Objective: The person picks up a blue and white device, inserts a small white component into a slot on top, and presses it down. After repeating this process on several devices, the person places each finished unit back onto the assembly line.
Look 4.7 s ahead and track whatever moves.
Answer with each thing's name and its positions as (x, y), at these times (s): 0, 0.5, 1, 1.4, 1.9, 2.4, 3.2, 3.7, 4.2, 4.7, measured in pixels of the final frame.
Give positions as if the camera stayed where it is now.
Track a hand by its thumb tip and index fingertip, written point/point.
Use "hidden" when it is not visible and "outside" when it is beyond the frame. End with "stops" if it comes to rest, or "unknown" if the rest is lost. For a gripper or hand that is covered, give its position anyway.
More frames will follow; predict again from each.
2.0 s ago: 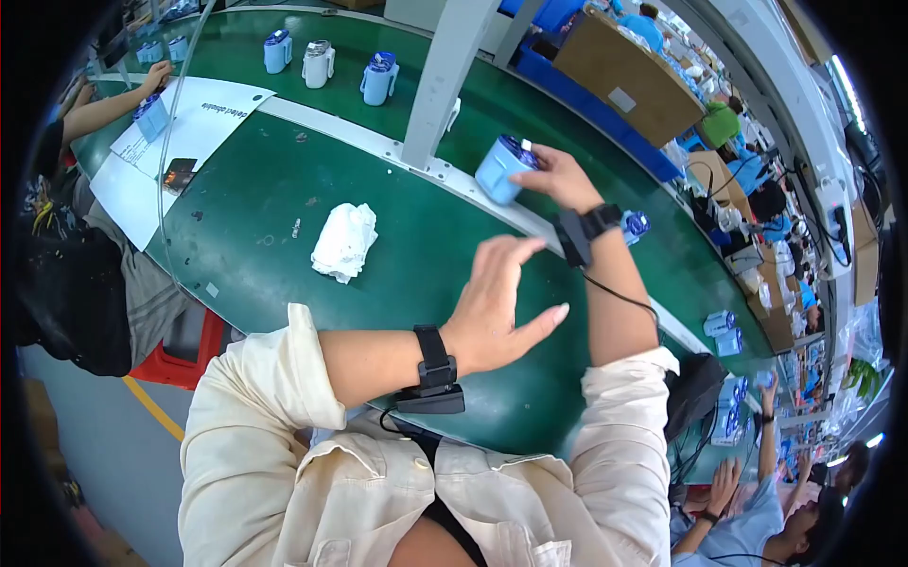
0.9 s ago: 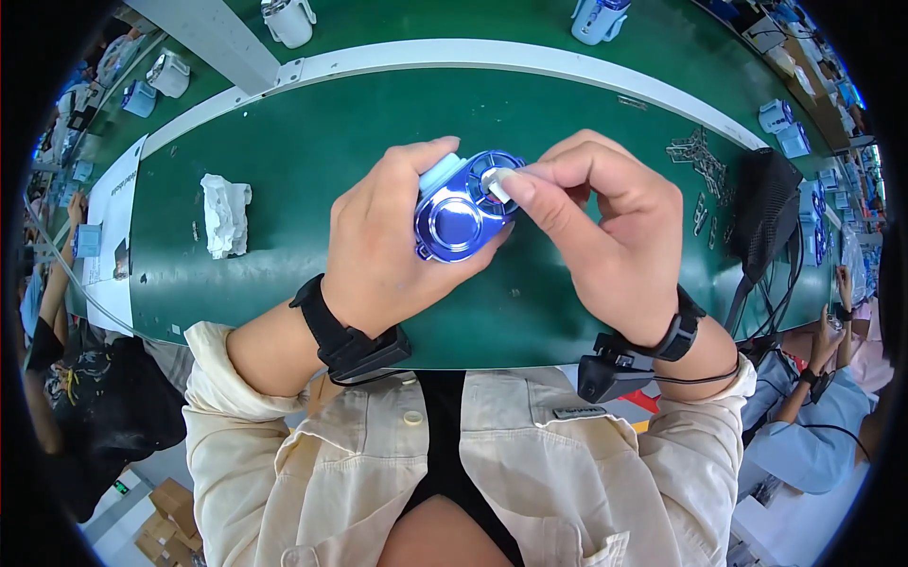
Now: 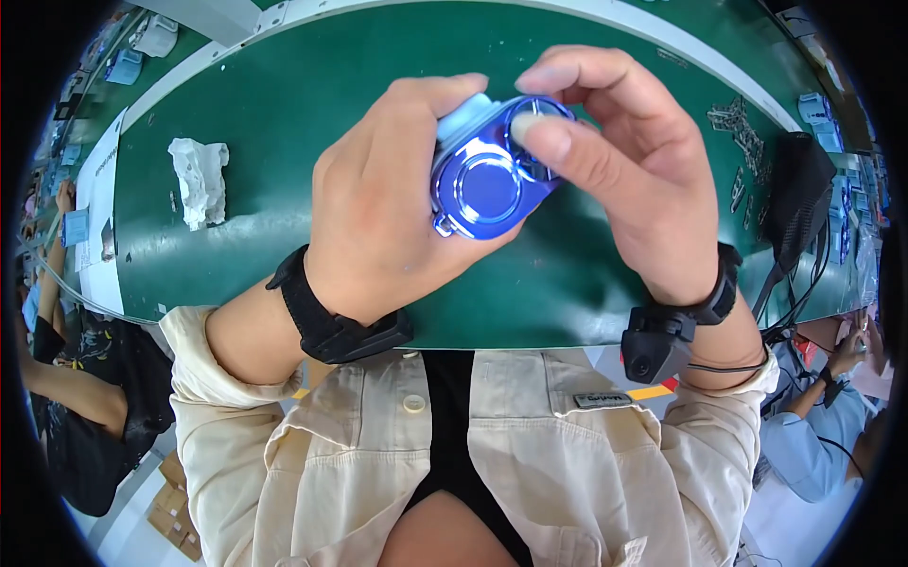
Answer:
light blue device with purple-blue top: (495, 166) (496, 142) (494, 146) (520, 175) (514, 161) (515, 173) (508, 169) (501, 150) (489, 159) (503, 193)
left hand: (510, 186)/(471, 82) (512, 172)/(456, 62) (504, 184)/(478, 64) (504, 225)/(505, 94) (519, 221)/(514, 90) (511, 222)/(510, 96) (497, 226)/(506, 95) (521, 253)/(467, 78) (506, 249)/(483, 73) (501, 269)/(508, 113)
right hand: (538, 126)/(533, 91) (547, 69)/(509, 73) (537, 106)/(510, 85) (532, 109)/(511, 81) (572, 130)/(555, 85) (578, 142)/(563, 95) (570, 144)/(561, 97) (554, 131)/(547, 74) (553, 159)/(536, 109) (522, 160)/(479, 87)

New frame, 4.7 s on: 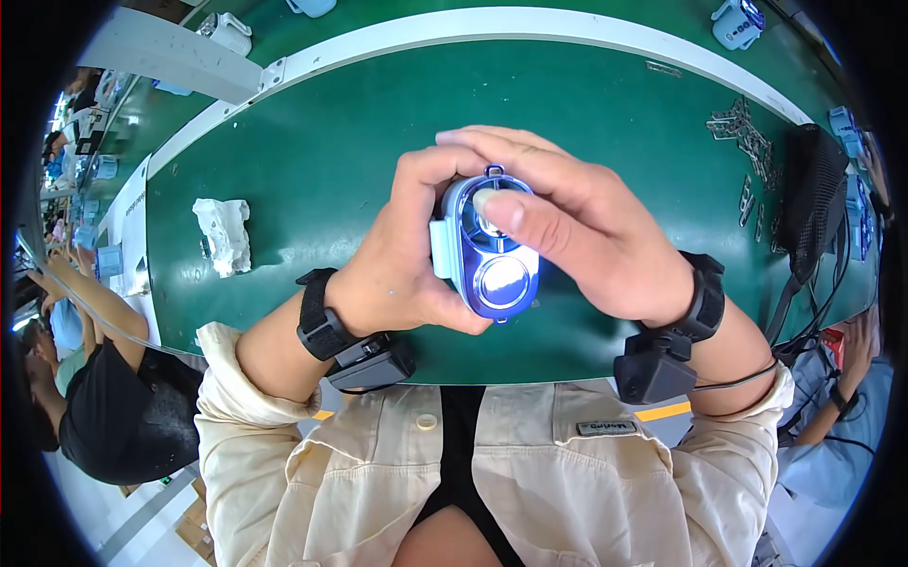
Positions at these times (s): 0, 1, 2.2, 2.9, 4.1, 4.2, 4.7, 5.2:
light blue device with purple-blue top: (487, 245) (492, 243) (488, 245) (555, 25) outside stops
white device with silver top: (307, 24) (307, 24) (307, 24) (307, 24) (472, 219) (460, 230) (482, 225) (468, 214)
left hand: (499, 310)/(485, 167) (501, 300)/(475, 178) (492, 295)/(468, 159) (517, 268)/(432, 113) (525, 280)/(473, 119) (522, 276)/(469, 130) (511, 262)/(476, 136) (506, 248)/(457, 132)
right hand: (492, 219)/(453, 146) (475, 226)/(430, 152) (499, 211)/(437, 173) (584, 57)/outside (540, 212)/(519, 118) (536, 231)/(543, 179) (548, 182)/(538, 164) (544, 183)/(532, 149)

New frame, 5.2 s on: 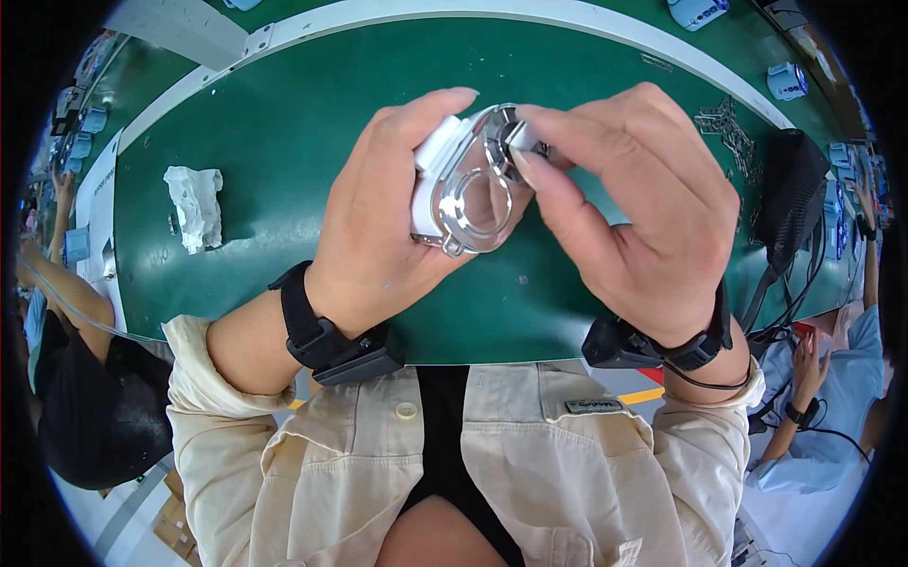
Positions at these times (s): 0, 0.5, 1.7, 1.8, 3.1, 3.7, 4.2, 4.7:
white device with silver top: (471, 180) (473, 177) (469, 202) (469, 200) (459, 249) (457, 230) (484, 37) (672, 8)
left hand: (497, 222)/(461, 98) (488, 209)/(478, 105) (488, 231)/(472, 113) (488, 234)/(472, 117) (504, 271)/(463, 161) (497, 250)/(458, 140) (489, 215)/(374, 74) (492, 196)/(391, 65)
right hand: (549, 156)/(544, 119) (526, 183)/(521, 140) (529, 142)/(480, 114) (531, 148)/(472, 120) (550, 228)/(432, 128) (536, 160)/(425, 135) outside outside

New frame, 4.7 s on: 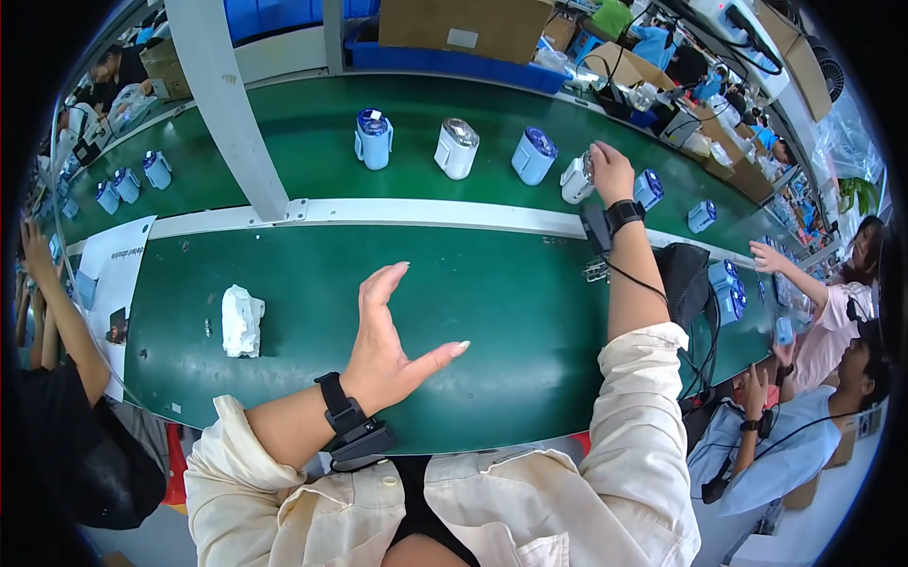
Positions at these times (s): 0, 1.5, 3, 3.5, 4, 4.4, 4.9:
white device with silver top: (579, 177) (660, 203) stops
light blue device with purple-blue top: (533, 156) (451, 360) (441, 328) (433, 324) (442, 347) (437, 357) (445, 351)
left hand: (451, 346)/(400, 266) (468, 392)/(442, 284) (429, 350)/(411, 280) (423, 348)/(407, 279) (417, 366)/(391, 289) (414, 373)/(383, 292) (426, 381)/(389, 286)
right hand: (584, 139)/(581, 147) (487, 333)/(484, 322) (467, 334)/(474, 318) (452, 337)/(461, 311) (436, 334)/(405, 297) (435, 342)/(398, 306) (436, 329)/(400, 309)

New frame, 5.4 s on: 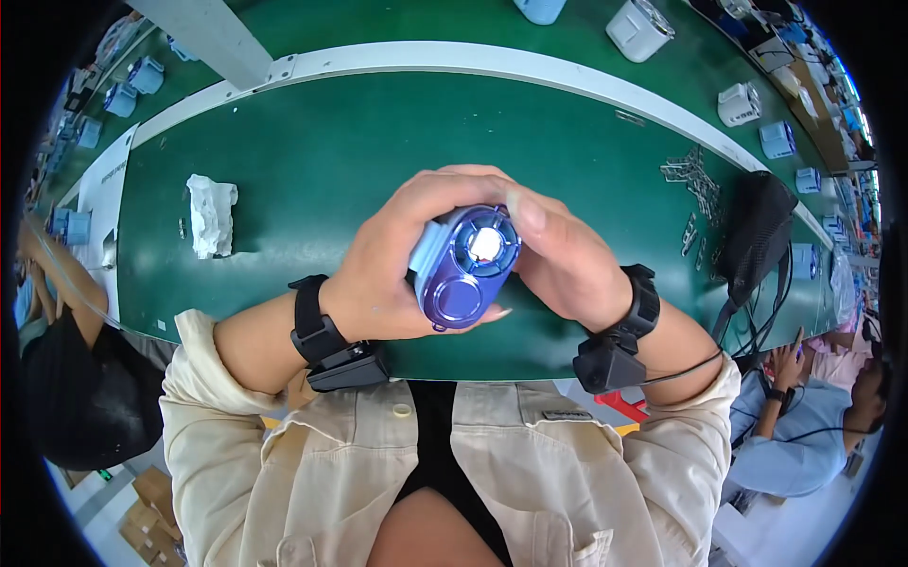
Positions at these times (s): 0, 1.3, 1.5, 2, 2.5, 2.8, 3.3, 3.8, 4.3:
light blue device with purple-blue top: (464, 265) outside outside stops
white device with silver top: (640, 28) (640, 28) (640, 28) (692, 51) (421, 207) (442, 216) (467, 239) (456, 228) (461, 240)
left hand: (494, 308)/(494, 183) (467, 225)/(383, 108) (469, 227)/(386, 108) (451, 220)/(385, 98) (465, 265)/(432, 122) (479, 252)/(448, 139) (493, 273)/(476, 166) (476, 245)/(456, 149) (490, 272)/(477, 170)
right hand: (507, 200)/(431, 198) outside outside (654, 53)/(671, 25) (495, 248)/(492, 155) (506, 244)/(517, 192) (520, 244)/(521, 216) (520, 242)/(527, 214) (523, 234)/(510, 207)

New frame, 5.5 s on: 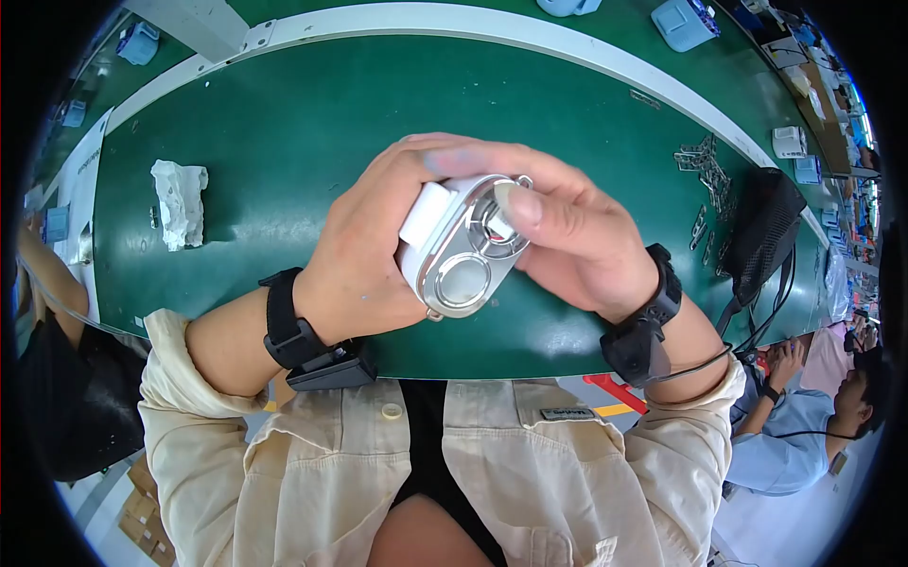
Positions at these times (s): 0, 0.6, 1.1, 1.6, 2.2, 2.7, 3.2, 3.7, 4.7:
white device with silver top: (464, 244) (464, 234) (459, 229) (471, 211) outside outside stops
light blue device with purple-blue top: (685, 21) (685, 21) (685, 21) (685, 21) (685, 21) (733, 59) (483, 238) (466, 216) (462, 207)
left hand: (492, 266)/(486, 157) (487, 264)/(472, 150) (488, 256)/(467, 147) (488, 250)/(471, 140) (467, 202)/(370, 61) (469, 207)/(387, 70) (490, 327)/(492, 104) (490, 298)/(480, 128) (460, 219)/(424, 95)
right hand: (500, 212)/(429, 160) (503, 200)/(430, 162) (490, 200)/(428, 148) (498, 196)/(441, 134) outside (714, 53)/(748, 60) (504, 335)/(450, 193) (517, 220)/(507, 196) (522, 188)/(507, 142)

